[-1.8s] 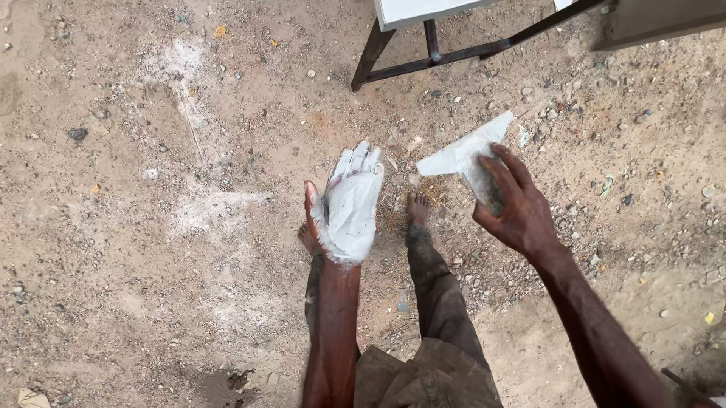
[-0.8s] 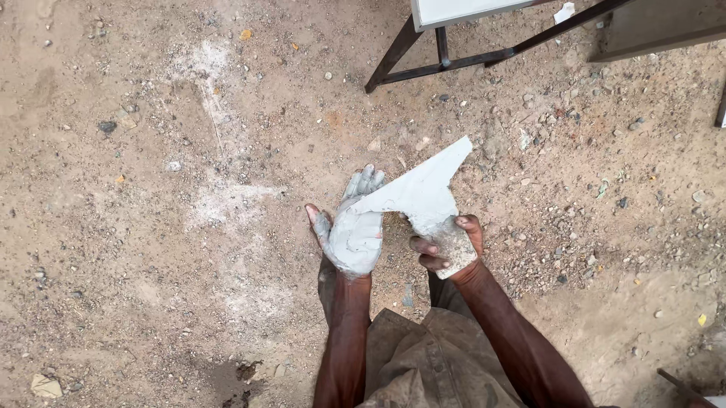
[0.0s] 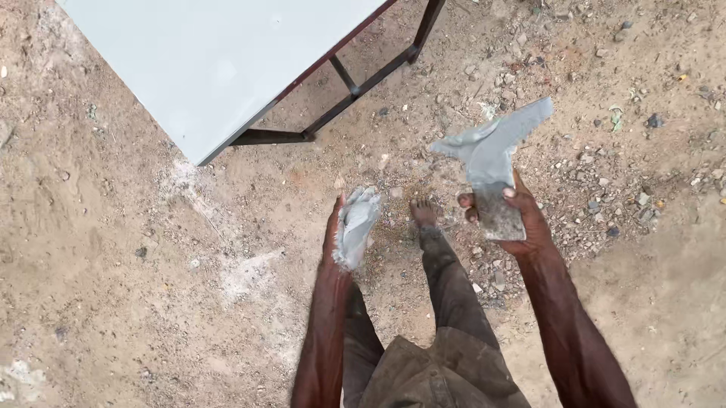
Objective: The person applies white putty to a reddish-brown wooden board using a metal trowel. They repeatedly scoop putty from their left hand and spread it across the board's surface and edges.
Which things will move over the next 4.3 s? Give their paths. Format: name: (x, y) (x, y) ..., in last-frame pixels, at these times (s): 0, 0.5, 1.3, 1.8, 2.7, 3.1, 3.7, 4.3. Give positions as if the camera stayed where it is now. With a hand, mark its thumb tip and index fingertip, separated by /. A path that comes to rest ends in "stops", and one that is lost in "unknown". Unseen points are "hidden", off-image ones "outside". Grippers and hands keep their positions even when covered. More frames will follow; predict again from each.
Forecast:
putty-coated metal trowel: (491, 161) outside (442, 10) (466, 11) (458, 0) (451, 3) (453, 2) (465, 158)
lump of white putty: (356, 229) (384, 282) (389, 275) (392, 268) (397, 263) (394, 262) (393, 260) (406, 161)
left hand: (337, 196)/(364, 188) (371, 252)/(386, 249) (373, 250)/(393, 243) (376, 238)/(396, 235) (381, 231)/(402, 230) (379, 233)/(400, 229) (378, 226)/(400, 224) (360, 140)/(405, 111)
right hand: (498, 195)/(485, 159) (471, 40)/outside (442, 41)/(464, 11) (459, 44)/(481, 12) (465, 38)/(481, 0) (461, 48)/(473, 3) (456, 40)/outside (452, 211)/(450, 166)

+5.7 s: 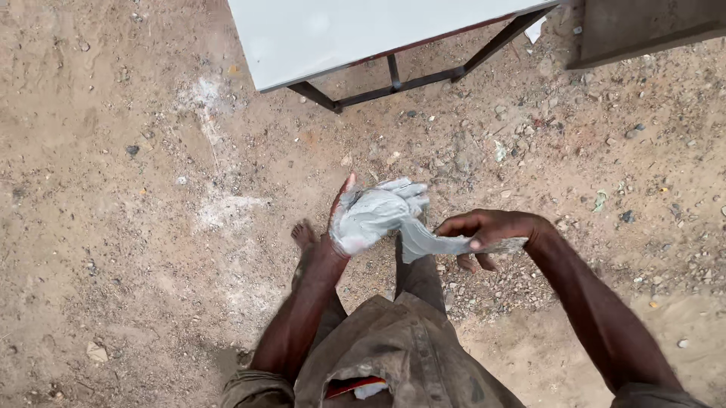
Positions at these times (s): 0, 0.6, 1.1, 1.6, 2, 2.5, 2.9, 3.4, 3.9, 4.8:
putty-coated metal trowel: (429, 240) (268, 238) (288, 211) (247, 185) (270, 124) (292, 110) (287, 118) (290, 84) (286, 99) (285, 88)
lump of white putty: (374, 215) (280, 184) (150, 177) (98, 117) (85, 73) (86, 62) (96, 64) (98, 62) (106, 66) (108, 61)
left hand: (346, 171)/(408, 179) (250, 146)/(300, 160) (124, 135)/(177, 139) (96, 74)/(142, 97) (100, 43)/(133, 72) (110, 38)/(137, 68) (120, 42)/(145, 72) (121, 41)/(146, 70) (127, 42)/(151, 71) (131, 40)/(155, 68)
right hand: (479, 246)/(441, 234) (287, 282)/(287, 239) (297, 238)/(287, 221) (225, 204)/(256, 188) (246, 118)/(252, 125) (282, 101)/(273, 115) (273, 107)/(269, 117) (284, 77)/(271, 90) (276, 92)/(266, 104) (274, 83)/(262, 90)

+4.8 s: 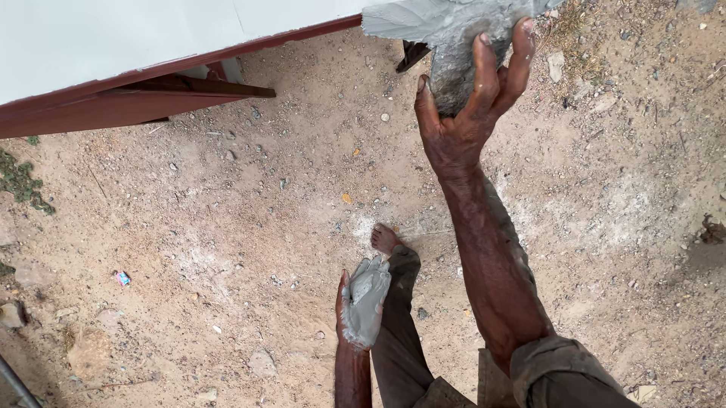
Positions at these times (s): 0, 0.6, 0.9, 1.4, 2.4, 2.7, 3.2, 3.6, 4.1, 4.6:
putty-coated metal trowel: (463, 28) (491, 201) (421, 248) (364, 112) outside hidden hidden hidden hidden hidden
lump of white putty: (366, 301) (365, 251) (384, 225) (369, 291) (718, 119) hidden hidden hidden hidden outside
left hand: (343, 276)/(369, 258) (313, 230)/(363, 194) (330, 234)/(369, 182) (317, 286)/(346, 240) (559, 59)/outside unknown
right hand: (431, 74)/(481, 53) (530, 241)/(475, 203) (453, 296)/(433, 249) (408, 150)/(383, 124) outside unknown

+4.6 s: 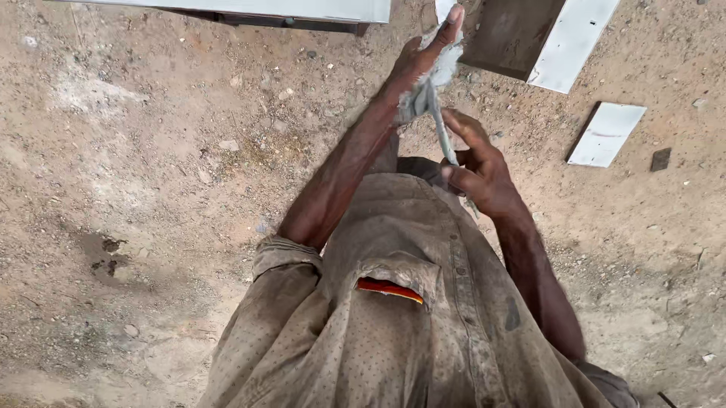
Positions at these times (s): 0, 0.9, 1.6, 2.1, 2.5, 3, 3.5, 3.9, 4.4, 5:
putty-coated metal trowel: (441, 130) outside (374, 13) outside outside outside (380, 3) outside outside (477, 87)
lump of white putty: (429, 82) (415, 150) (424, 154) (431, 153) (434, 154) (437, 150) (437, 150) (442, 145) (430, 142) (442, 112)
left hand: (442, 13)/(446, 42) (369, 149)/(389, 107) (387, 157)/(400, 125) (396, 151)/(409, 123) (398, 153)/(412, 125) (403, 148)/(416, 121) (403, 148)/(417, 121) (407, 143)/(422, 115) (395, 143)/(398, 118) (403, 130)/(403, 84)
right hand: (449, 178)/(453, 121) (437, 18)/outside (392, 28)/(393, 3) outside outside (404, 1)/outside (401, 6)/outside outside (444, 17)/outside (513, 99)/(479, 77)

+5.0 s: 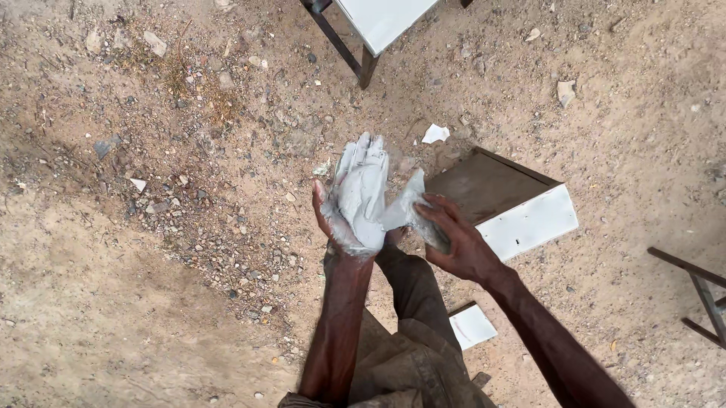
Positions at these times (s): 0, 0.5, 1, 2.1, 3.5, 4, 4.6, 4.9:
putty-coated metal trowel: (408, 210) (494, 33) (405, 193) (618, 132) outside outside outside outside
lump of white putty: (362, 202) (325, 259) (313, 244) (624, 107) outside outside (707, 110) (692, 121)
left hand: (312, 182)/(352, 144) (285, 239)/(319, 215) (263, 230)/(309, 193) outside/(618, 30) outside outside (666, 85)/(678, 78) (650, 99)/(663, 90)
right hand: (426, 248)/(416, 203) (539, 78)/(514, 27) (409, 241)/(393, 190) (699, 201)/(596, 127) outside outside outside outside

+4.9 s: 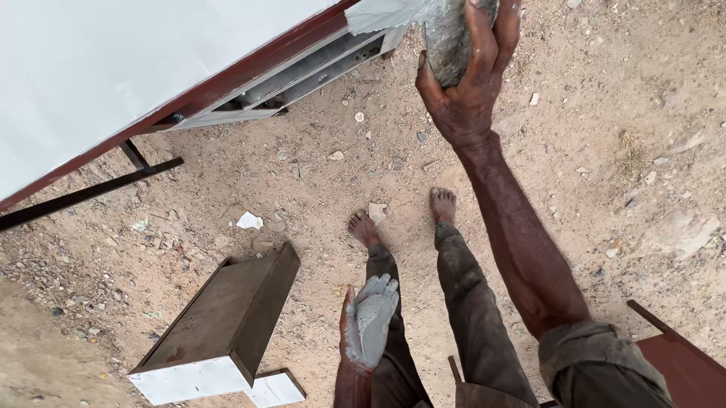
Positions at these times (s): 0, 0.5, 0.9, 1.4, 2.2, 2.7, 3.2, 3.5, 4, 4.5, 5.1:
putty-coated metal trowel: (448, 17) (461, 39) (410, 25) (437, 20) (444, 20) (451, 37) (422, 28) (487, 133) (395, 258) (422, 89) (596, 81)
lump of white putty: (373, 323) (376, 313) (377, 308) (379, 303) (377, 299) (374, 295) (377, 292) (347, 246) (363, 226) (302, 284) (282, 310)
left hand: (346, 291)/(377, 277) (349, 283)/(378, 270) (349, 280)/(379, 266) (354, 274)/(383, 261) (351, 269)/(380, 256) (348, 266)/(378, 252) (350, 263)/(381, 252) (307, 224)/(338, 191) (302, 224)/(359, 173) (248, 258)/(301, 221) (232, 282)/(290, 243)
right hand: (435, 60)/(475, 18) (429, 73)/(473, 46) (395, 57)/(428, 34) (418, 66)/(458, 34) (425, 68)/(465, 36) (430, 86)/(456, 44) (412, 75)/(433, 30) (513, 181)/(482, 132) (416, 317)/(401, 266) (398, 153)/(434, 87) (581, 123)/(591, 86)

